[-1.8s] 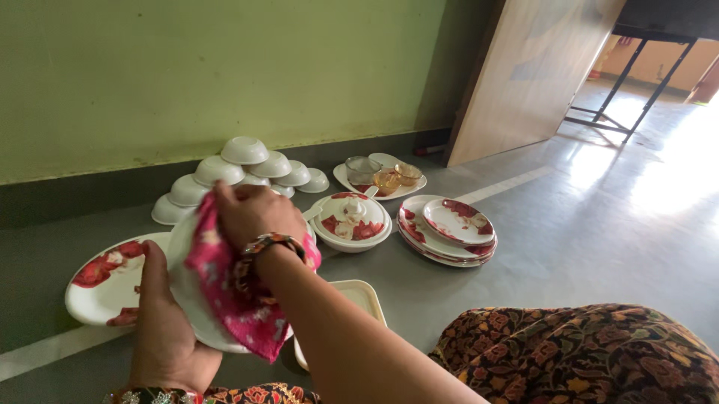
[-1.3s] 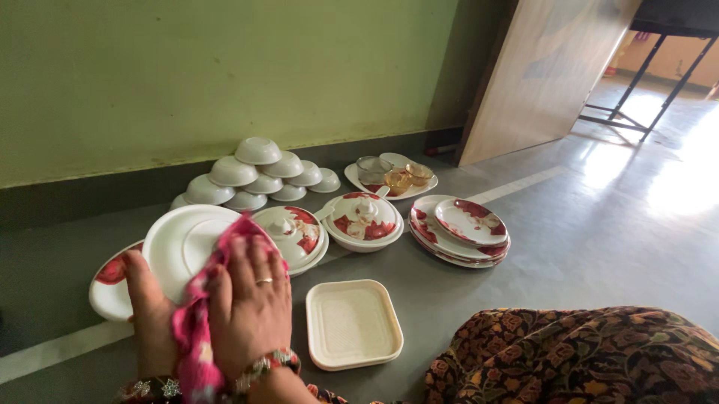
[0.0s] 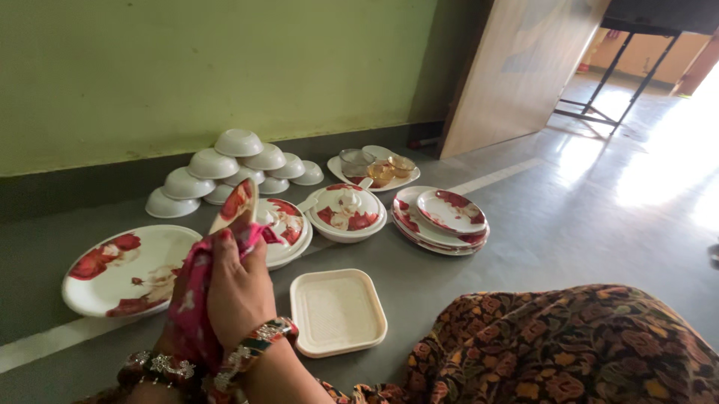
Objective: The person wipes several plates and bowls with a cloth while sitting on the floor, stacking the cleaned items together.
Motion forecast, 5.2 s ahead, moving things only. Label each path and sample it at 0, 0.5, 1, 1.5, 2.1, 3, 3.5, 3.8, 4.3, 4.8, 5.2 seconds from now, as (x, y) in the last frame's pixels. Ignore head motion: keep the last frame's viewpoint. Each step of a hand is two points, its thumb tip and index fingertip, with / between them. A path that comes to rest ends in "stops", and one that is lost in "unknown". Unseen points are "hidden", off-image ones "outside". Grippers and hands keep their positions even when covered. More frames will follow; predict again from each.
small white plate with red flowers: (234, 224) (233, 236) (280, 269) (247, 280) (220, 258) (198, 252) (210, 264) (224, 268) (197, 244) (219, 262) (215, 247)
pink patterned cloth: (204, 286) (258, 313) (291, 279) (272, 267) (237, 296) (249, 278) (243, 235) (266, 245) (204, 306) (245, 253) (216, 286)
left hand: (213, 265)/(234, 242) (218, 259)/(154, 197) (219, 243)/(262, 243) (161, 249)/(224, 233) (123, 245)/(176, 229) (111, 238)/(173, 214) (133, 244)/(184, 219) (145, 250)/(189, 227) (110, 235)/(160, 210) (136, 246)/(188, 225) (125, 238)/(177, 217)
right hand: (228, 245)/(233, 238) (274, 262)/(282, 259) (248, 262)/(279, 229) (217, 271)/(230, 228) (207, 322)/(188, 292) (214, 311)/(243, 267) (191, 252)/(182, 211) (237, 268)/(254, 232) (216, 333)/(194, 306) (194, 248)/(182, 242) (210, 317)/(184, 304)

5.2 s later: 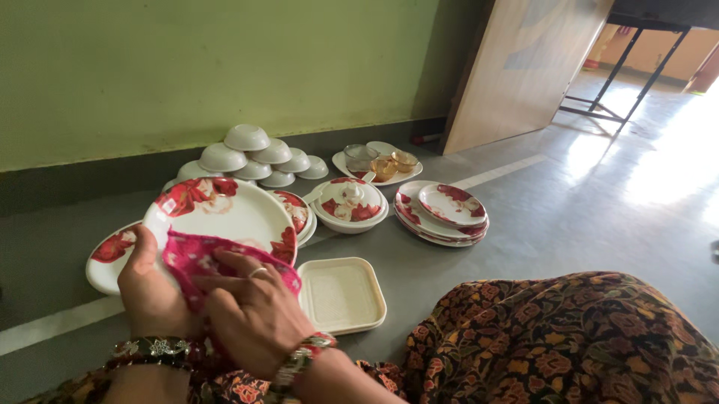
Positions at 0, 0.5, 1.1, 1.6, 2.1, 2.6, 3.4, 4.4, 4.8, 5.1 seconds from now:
small white plate with red flowers: (219, 233) (222, 244) (207, 234) (347, 190) (392, 201) (457, 199) (470, 189) (473, 207) (465, 216) (465, 210)
pink patterned cloth: (219, 267) (241, 233) (240, 278) (321, 235) (404, 213) (409, 211) (418, 197) (461, 230) (461, 227) (457, 220)
left hand: (134, 223)/(183, 204) (146, 226)/(195, 208) (129, 213)/(180, 189) (270, 150)/(301, 154) (338, 166)/(354, 176) (433, 172)/(460, 159) (411, 178)/(450, 163) (423, 190)/(431, 196) (425, 213)/(428, 215) (415, 218)/(416, 221)
right hand: (214, 294)/(190, 284) (192, 236)/(183, 226) (237, 301)/(230, 286) (301, 240)/(296, 199) (394, 200)/(386, 174) (413, 184)/(426, 177) (399, 182)/(440, 163) (470, 224)/(460, 223) (454, 226)/(457, 231) (464, 211)/(458, 215)

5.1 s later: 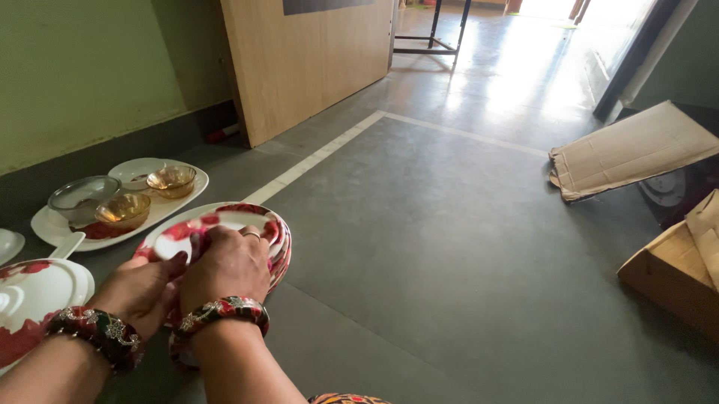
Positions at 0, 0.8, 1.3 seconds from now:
pink patterned cloth: (198, 260) (200, 266) (171, 267)
left hand: (183, 256)/(190, 257) (180, 281)/(194, 268) (138, 272)/(155, 269)
right hand: (203, 243)/(206, 248) (177, 276)/(186, 280) (158, 291)/(158, 285)

